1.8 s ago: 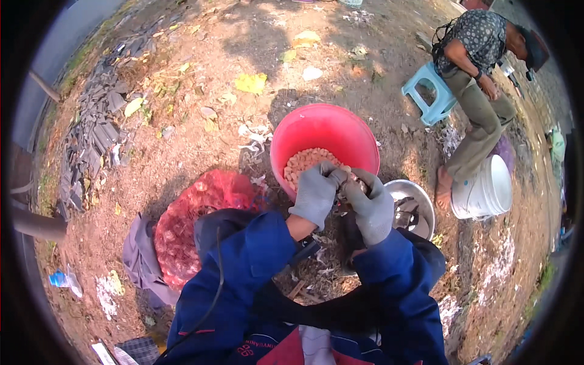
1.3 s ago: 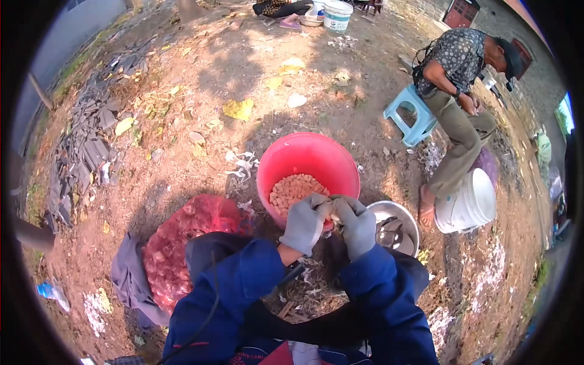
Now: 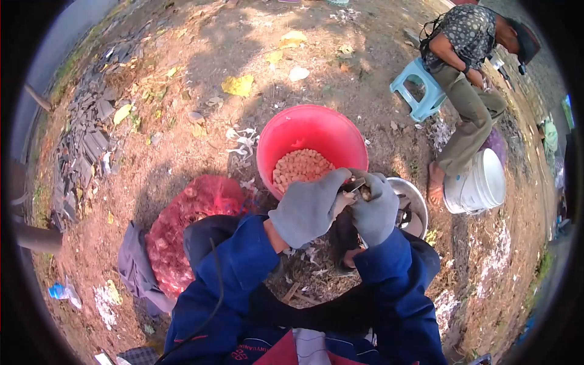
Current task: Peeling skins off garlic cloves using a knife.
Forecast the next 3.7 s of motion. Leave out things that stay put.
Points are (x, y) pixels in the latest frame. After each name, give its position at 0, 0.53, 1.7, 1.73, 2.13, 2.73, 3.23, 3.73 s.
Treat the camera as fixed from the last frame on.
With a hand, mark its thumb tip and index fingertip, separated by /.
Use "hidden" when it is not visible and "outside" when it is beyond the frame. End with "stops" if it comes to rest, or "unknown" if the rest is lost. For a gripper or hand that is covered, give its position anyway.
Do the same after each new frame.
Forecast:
knife with cloth-wrapped handle: (345, 189) (342, 185) (342, 182) (336, 178) (326, 174) (320, 174) (312, 171) (321, 174)
garlic clove: (360, 189) (356, 186) (364, 174) (364, 173) (348, 184) (346, 185) (333, 173) (348, 183)
left hand: (347, 200)/(347, 175) (345, 187)/(347, 174) (342, 179)/(346, 182) (342, 178)/(345, 180) (344, 179)/(344, 176) (342, 178)/(340, 182) (330, 170)/(335, 174) (343, 178)/(345, 173)
right hand: (353, 192)/(355, 172) (353, 188)/(357, 175) (366, 178)/(362, 174) (365, 178)/(361, 175) (349, 192)/(350, 190) (352, 190)/(354, 186) (354, 195)/(353, 191) (354, 189)/(350, 190)

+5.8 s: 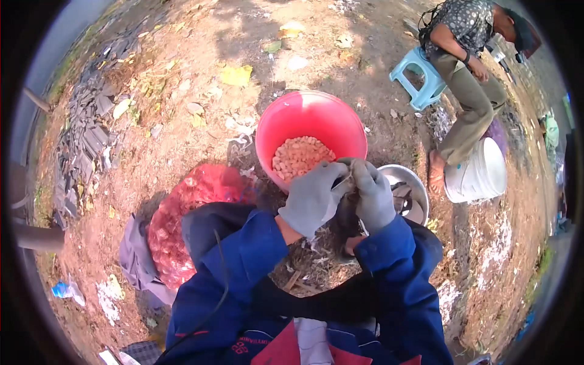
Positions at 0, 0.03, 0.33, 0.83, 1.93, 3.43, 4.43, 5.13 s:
knife with cloth-wrapped handle: (339, 182) (338, 182) (334, 181) (311, 160) hidden hidden (320, 166) (310, 159)
garlic clove: (351, 177) (351, 176) (343, 179) (336, 176) (345, 175) (345, 171) (344, 173) (332, 158)
left hand: (350, 187)/(344, 174) (348, 186)/(343, 173) (339, 177)/(335, 171) (330, 162)/(330, 169) (329, 160)/(329, 162) (338, 170)/(344, 169) (338, 170)/(341, 166) (333, 165)/(334, 160)
right hand: (359, 164)/(346, 165) (355, 167)/(345, 165) (360, 172)/(346, 164) (348, 168)/(343, 160) (341, 180)/(345, 166) (348, 178)/(351, 165) (348, 183)/(347, 183) (364, 165)/(354, 172)

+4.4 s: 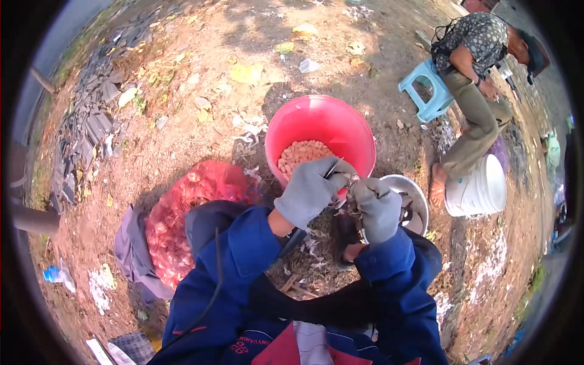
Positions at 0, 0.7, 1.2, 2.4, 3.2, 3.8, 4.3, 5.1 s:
knife with cloth-wrapped handle: (329, 172) (320, 163) (349, 186) hidden (247, 142) (187, 159) (198, 159) (197, 168)
garlic clove: (352, 180) (342, 164) hidden hidden hidden hidden hidden hidden
garlic clove: hidden hidden (367, 186) (335, 137) hidden hidden hidden hidden
left hand: (348, 176)/(350, 173) (342, 171)/(344, 166) (364, 190)/(359, 176) (322, 134)/(326, 137) (243, 129)/(244, 115) (170, 145)/(176, 145) (184, 144)/(196, 144) (187, 150)/(195, 153)
right hand: (355, 191)/(354, 190) (373, 173)/(362, 179) (380, 168)/(364, 166) (349, 132)/(341, 138) (319, 156)/(321, 152) (321, 183)/(328, 178) (329, 167)/(328, 163) (319, 174)/(318, 172)

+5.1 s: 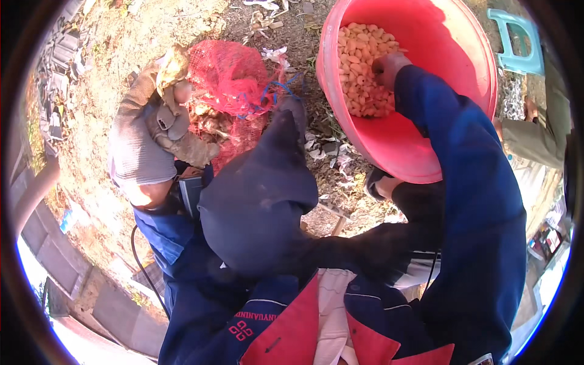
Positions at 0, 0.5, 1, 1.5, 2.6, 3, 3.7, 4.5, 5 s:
knife with cloth-wrapped handle: (173, 96) (176, 94) (170, 99) (174, 97) (186, 91) (184, 94) (178, 94) (176, 104) (164, 103)
strip of garlic skin: hidden hidden hidden hidden hidden hidden hidden (410, 60) (482, 112)
left hand: (144, 74)/(168, 62) (150, 77)/(168, 68) (142, 84)/(157, 75) (148, 81)/(163, 71) (165, 77)/(181, 67) (159, 80)/(172, 74) (158, 78)/(177, 72) (150, 83)/(163, 77) (128, 82)/(149, 67)
right hand: (378, 76)/(376, 71) (374, 101)/(369, 94) (382, 102)/(382, 100) (375, 115)/(373, 111) (372, 74)/(372, 66) (377, 80)/(376, 77) (378, 93)/(374, 88) (415, 64)/(419, 60) (497, 114)/(490, 111)

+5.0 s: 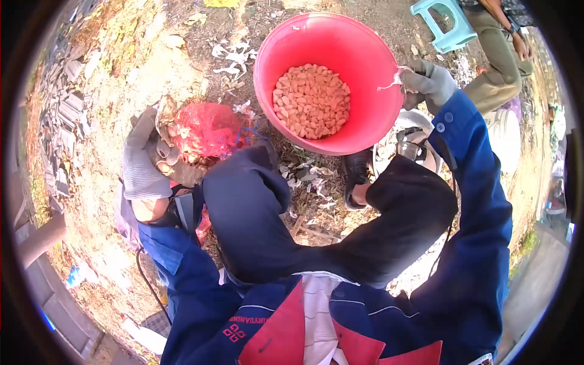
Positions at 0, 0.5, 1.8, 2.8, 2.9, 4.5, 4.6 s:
knife with cloth-wrapped handle: (167, 126) (174, 96) (463, 121) (470, 138) (471, 140) (465, 140) (464, 140)
left hand: (147, 111)/(158, 105) (135, 74)/(168, 57) (463, 84)/(449, 93) (344, 96)/(343, 94) (344, 98)/(342, 95) (311, 109)/(312, 109) (309, 111)/(310, 111)
right hand: (403, 74)/(401, 76) (441, 65)/(438, 59) (425, 134)/(424, 122) (465, 130)/(462, 130) (465, 132)/(461, 131) (456, 134)/(457, 126) (455, 134)/(456, 126)

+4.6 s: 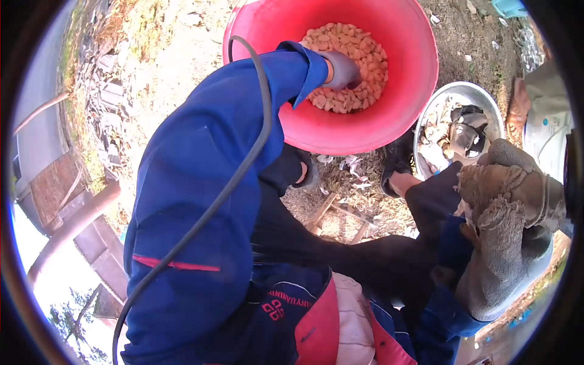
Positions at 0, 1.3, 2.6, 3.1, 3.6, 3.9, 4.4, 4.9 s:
knife with cloth-wrapped handle: (516, 190) (521, 195) (523, 210) (512, 197) (512, 192) (506, 190) (509, 183) (535, 186)
left hand: (339, 80)/(342, 80) (307, 53)/(306, 48) (309, 50)/(307, 48) (309, 54)/(308, 53) (333, 55)/(330, 58) (299, 67)/(296, 65) (290, 79)/(289, 74) (353, 54)/(349, 49)
right hand: (499, 183)/(514, 149) (476, 200)/(504, 175) (487, 248)/(507, 188) (448, 220)/(491, 169) (468, 205)/(493, 174) (457, 195)/(477, 167) (471, 182)/(488, 159) (496, 187)/(510, 168)

